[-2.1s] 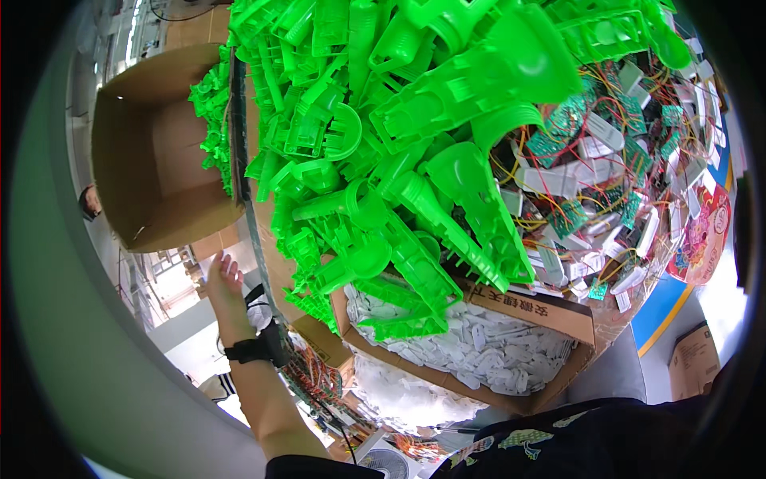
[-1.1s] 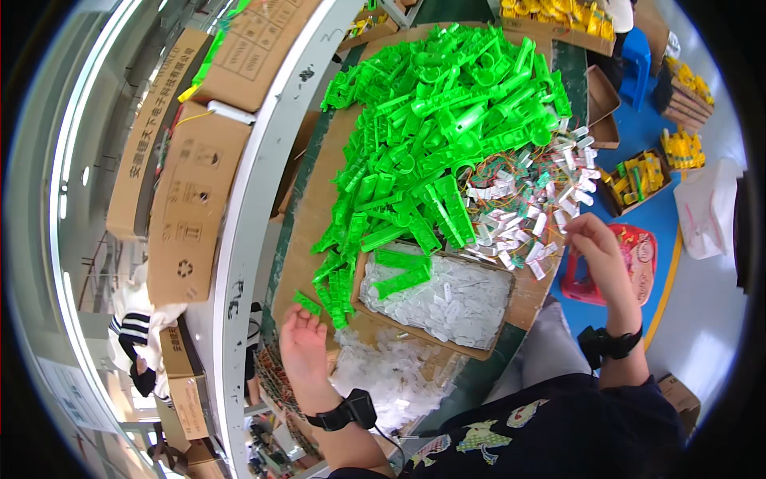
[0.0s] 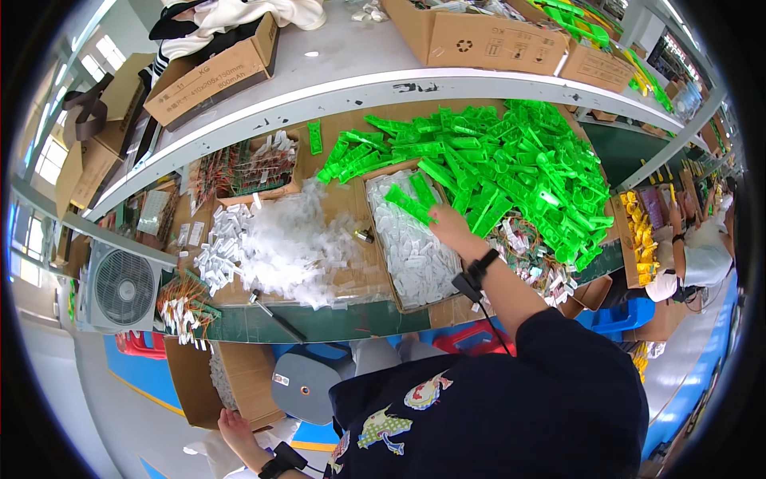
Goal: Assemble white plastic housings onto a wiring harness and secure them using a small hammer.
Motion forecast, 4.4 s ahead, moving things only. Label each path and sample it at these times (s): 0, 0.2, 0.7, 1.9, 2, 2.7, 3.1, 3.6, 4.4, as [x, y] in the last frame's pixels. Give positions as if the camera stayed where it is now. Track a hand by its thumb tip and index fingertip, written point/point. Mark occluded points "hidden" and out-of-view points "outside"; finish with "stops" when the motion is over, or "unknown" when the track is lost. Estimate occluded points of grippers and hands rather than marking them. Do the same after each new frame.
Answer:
green circuit strip with wires and white tabs: hidden hidden hidden [198, 278] [198, 278] [198, 278] [187, 269] [168, 276] [231, 313]
pair of green plastic shells: [413, 202] [409, 202] [520, 114] hidden hidden hidden hidden hidden hidden
left hand: [218, 414]/[221, 407] [218, 413]/[221, 406] [223, 429]/[225, 425] [240, 321]/[247, 324] [241, 318]/[248, 320] [233, 327]/[235, 330] [237, 329]/[238, 332] [234, 320]/[236, 320] [232, 325]/[233, 327]
right hand: [424, 227]/[427, 222] [420, 215]/[425, 204] [522, 138]/[536, 118] [355, 315]/[353, 307] [340, 331]/[339, 324] [219, 287]/[218, 279] [201, 268]/[202, 266] [185, 270]/[180, 263] [224, 274]/[225, 270]

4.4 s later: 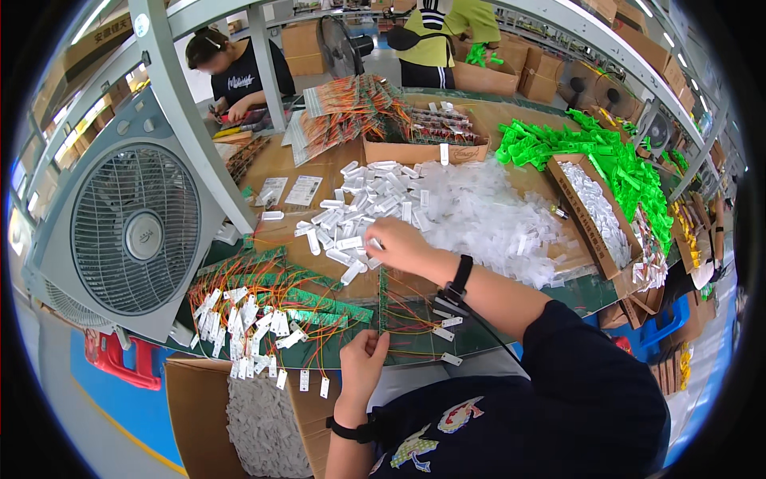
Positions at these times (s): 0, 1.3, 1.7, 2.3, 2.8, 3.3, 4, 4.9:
white plastic housing: [375, 244] [478, 310] [483, 295] [449, 325] [438, 334] [457, 345] stops
left hand: [386, 335]/[381, 341] [434, 355]/[433, 345] [442, 346]/[436, 344] [430, 335]/[423, 341] [431, 345]/[424, 343] [429, 329]/[423, 321] [382, 309]/[387, 306] [392, 308]/[394, 312]
right hand: [371, 249]/[374, 243] [478, 302]/[481, 298] [482, 293]/[484, 288] [450, 328]/[448, 321] [447, 330]/[447, 326] [459, 341]/[456, 340] [456, 303]/[449, 299] [390, 258]/[391, 252]

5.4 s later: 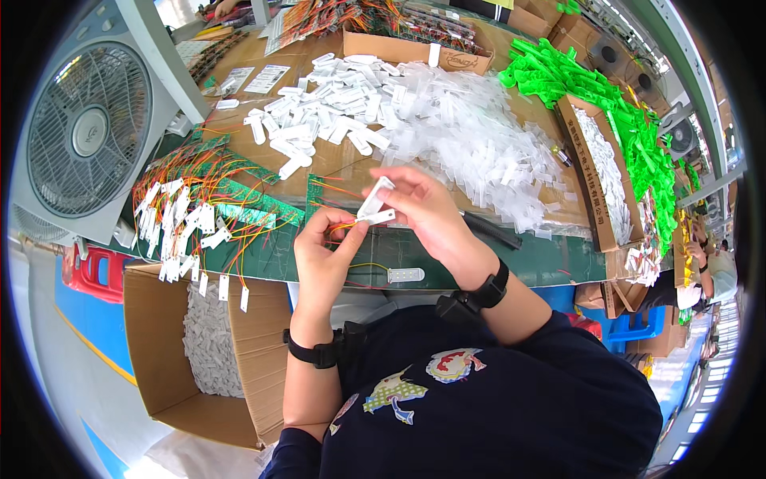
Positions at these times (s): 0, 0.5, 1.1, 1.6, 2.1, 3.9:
green circuit strip with wires and white tabs: [320, 196] [321, 193] [322, 199] [322, 193] [323, 196] [330, 233]
white plastic housing: [376, 198] [409, 208] [380, 224] [400, 236] [405, 235] [426, 213]
left hand: [364, 224]/[354, 225] [360, 213]/[357, 205] [360, 218]/[364, 211] [363, 221]/[365, 205] [368, 227]/[358, 213] [219, 242]/[220, 256]
right hand: [382, 187]/[376, 177] [404, 193]/[393, 189] [392, 198]/[386, 199] [377, 205]/[376, 214] [376, 219]/[369, 209] [414, 182]/[411, 183]

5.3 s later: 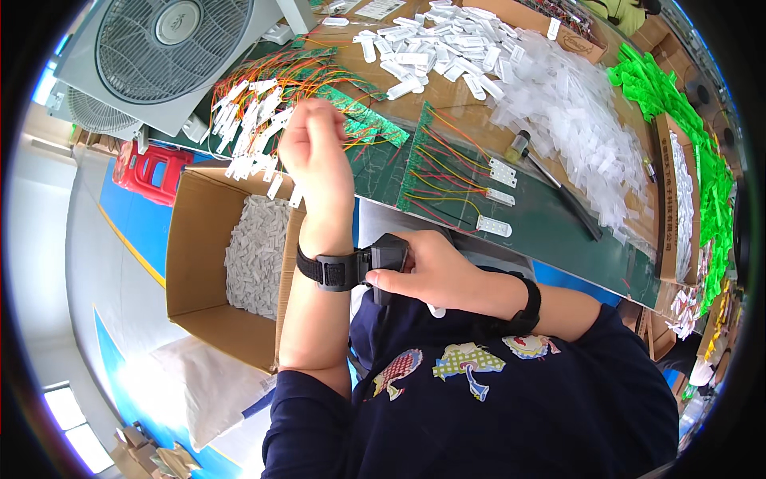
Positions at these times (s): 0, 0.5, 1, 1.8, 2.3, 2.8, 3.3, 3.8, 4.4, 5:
green circuit strip with wires and white tabs: [429, 165] [429, 165] [429, 165] [429, 165] [429, 165] [425, 141] [440, 161] stops
white plastic housing: [437, 310] [434, 311] [428, 316] [426, 319] [430, 316] [534, 214] [518, 122] [570, 70] [543, 60] [541, 67]
left hand: [320, 104]/[340, 118] [352, 127]/[368, 143] [279, 117]/[296, 125] [310, 102]/[328, 116] [358, 117]/[375, 137] [470, 194]/[468, 190] [548, 261]/[534, 231] [552, 250]/[544, 232] [557, 248]/[543, 227] [556, 247]/[536, 229]
right hand: [369, 280]/[383, 277] [368, 281]/[380, 279] [363, 291]/[375, 276] [358, 297]/[380, 286] [365, 305]/[384, 289] [533, 183]/[524, 208] [530, 115]/[518, 115] [561, 56]/[557, 54] [550, 50]/[535, 42] [537, 57]/[532, 53]

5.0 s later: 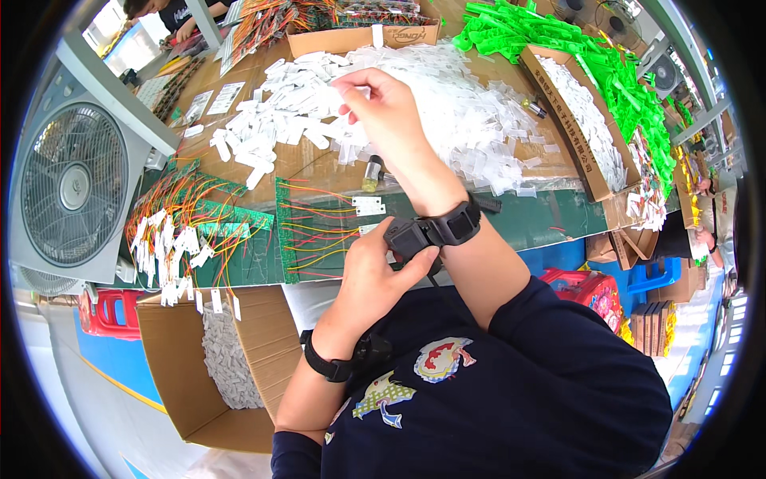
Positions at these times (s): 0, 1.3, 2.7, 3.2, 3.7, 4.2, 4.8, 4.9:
green circuit strip with wires and white tabs: [299, 229] [299, 229] [286, 196] [299, 232] [299, 232] [288, 222] [287, 207] [287, 208]
white plastic housing: [347, 93] [327, 124] [381, 207] [385, 212] [386, 218] [398, 218] [361, 205] [358, 205]
left hand: [435, 251]/[412, 243] [428, 262]/[409, 247] [312, 210]/[308, 212] [185, 252]/[228, 179] [201, 260]/[236, 254] [352, 237]/[346, 235] [342, 218]/[332, 225] [341, 220]/[330, 229]
right hand: [337, 88]/[335, 85] [318, 119]/[316, 117] [392, 208]/[383, 207] [398, 216]/[395, 208] [404, 220]/[396, 209] [407, 221]/[399, 206] [372, 219]/[368, 196] [369, 219]/[364, 196]

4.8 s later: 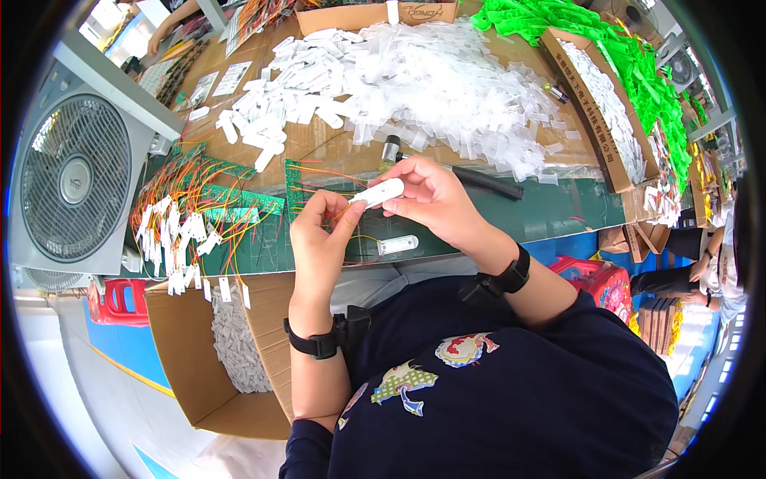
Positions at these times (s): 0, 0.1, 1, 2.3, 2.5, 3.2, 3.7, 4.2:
green circuit strip with wires and white tabs: [299, 192] [299, 192] [298, 186] [294, 173] [293, 171] [297, 172] [296, 175] [334, 213]
white plastic housing: [382, 192] [379, 191] [354, 191] [386, 219] [386, 219] [386, 219] [386, 219] hidden
white plastic housing: hidden hidden hidden hidden [333, 115] [363, 190] [347, 190] [373, 220]
left hand: [358, 203]/[347, 209] [357, 204]/[345, 214] [350, 219]/[343, 217] [310, 187]/[319, 186] [320, 187]/[314, 185] [348, 197]/[331, 185] [335, 204]/[327, 193] [343, 188]/[341, 179]
right hand: [389, 204]/[386, 180] [387, 204]/[381, 180] [368, 193]/[363, 190] [325, 125]/[331, 121] [345, 115]/[344, 105] [361, 179]/[363, 196] [357, 192]/[353, 186] [383, 222]/[384, 216]

